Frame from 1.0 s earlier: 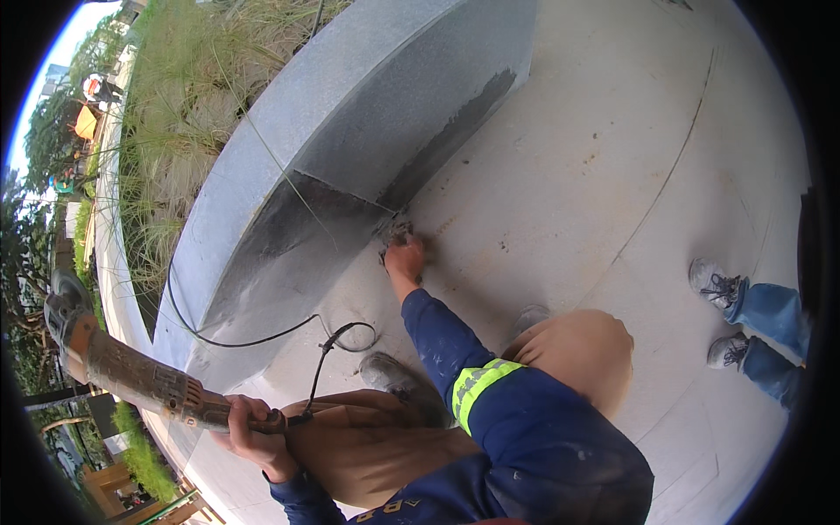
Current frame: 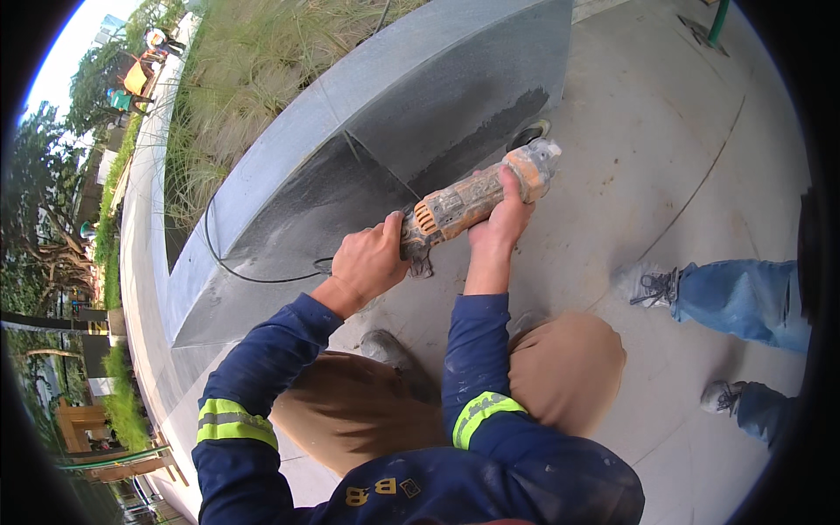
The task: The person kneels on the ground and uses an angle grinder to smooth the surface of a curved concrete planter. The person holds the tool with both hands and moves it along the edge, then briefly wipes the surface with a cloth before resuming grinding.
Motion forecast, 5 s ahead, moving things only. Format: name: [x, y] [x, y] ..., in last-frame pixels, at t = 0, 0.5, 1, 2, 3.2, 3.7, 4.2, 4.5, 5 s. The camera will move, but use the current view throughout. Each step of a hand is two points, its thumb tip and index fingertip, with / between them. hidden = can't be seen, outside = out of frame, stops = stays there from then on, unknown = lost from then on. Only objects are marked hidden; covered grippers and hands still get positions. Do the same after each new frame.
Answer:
orange and grey angle grinder: [470, 201] [430, 230] [462, 225] [467, 167] [465, 148] [461, 140] [463, 141] [461, 139] [473, 159]
left hand: [403, 258]/[397, 216] [380, 290]/[370, 258] [424, 262]/[405, 258] [415, 229]/[401, 215] [412, 214]/[397, 197] [413, 209]/[397, 192] [414, 211]/[397, 194] [412, 208]/[396, 194] [427, 221]/[413, 207]
right hand: [506, 167]/[520, 174] [451, 197]/[474, 210] [483, 193]/[505, 205] [488, 133]/[510, 149] [484, 111]/[505, 127] [481, 105]/[505, 121] [481, 105]/[507, 121] [479, 103]/[506, 118] [490, 129]/[511, 145]

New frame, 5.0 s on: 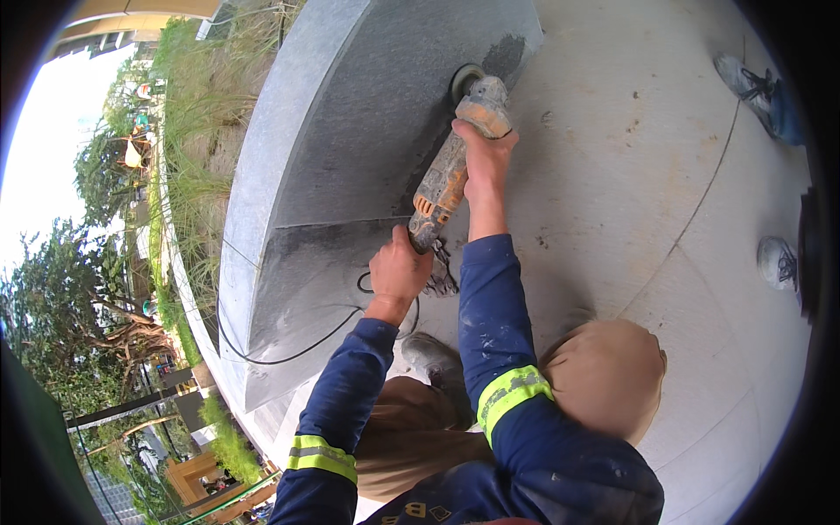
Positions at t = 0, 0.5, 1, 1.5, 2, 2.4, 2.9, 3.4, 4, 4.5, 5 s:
orange and grey angle grinder: [453, 163] [457, 162] [457, 162] [454, 171] [448, 170] [449, 168] [452, 179] [422, 227] [423, 226] stops
left hand: [425, 251]/[404, 241] [428, 249]/[410, 238] [428, 246]/[410, 233] [425, 253]/[407, 242] [425, 255]/[406, 247] [428, 255]/[409, 247] [423, 260]/[404, 250] [395, 302]/[379, 292] [398, 300]/[380, 290] stops
right hand: [457, 121]/[495, 123] [460, 123]/[499, 126] [461, 122]/[501, 125] [456, 131]/[495, 130] [448, 136]/[491, 132] [451, 133]/[494, 130] [451, 139]/[493, 140] [417, 195]/[463, 188] [417, 191]/[464, 183] [423, 187]/[467, 182] [425, 187]/[466, 183]

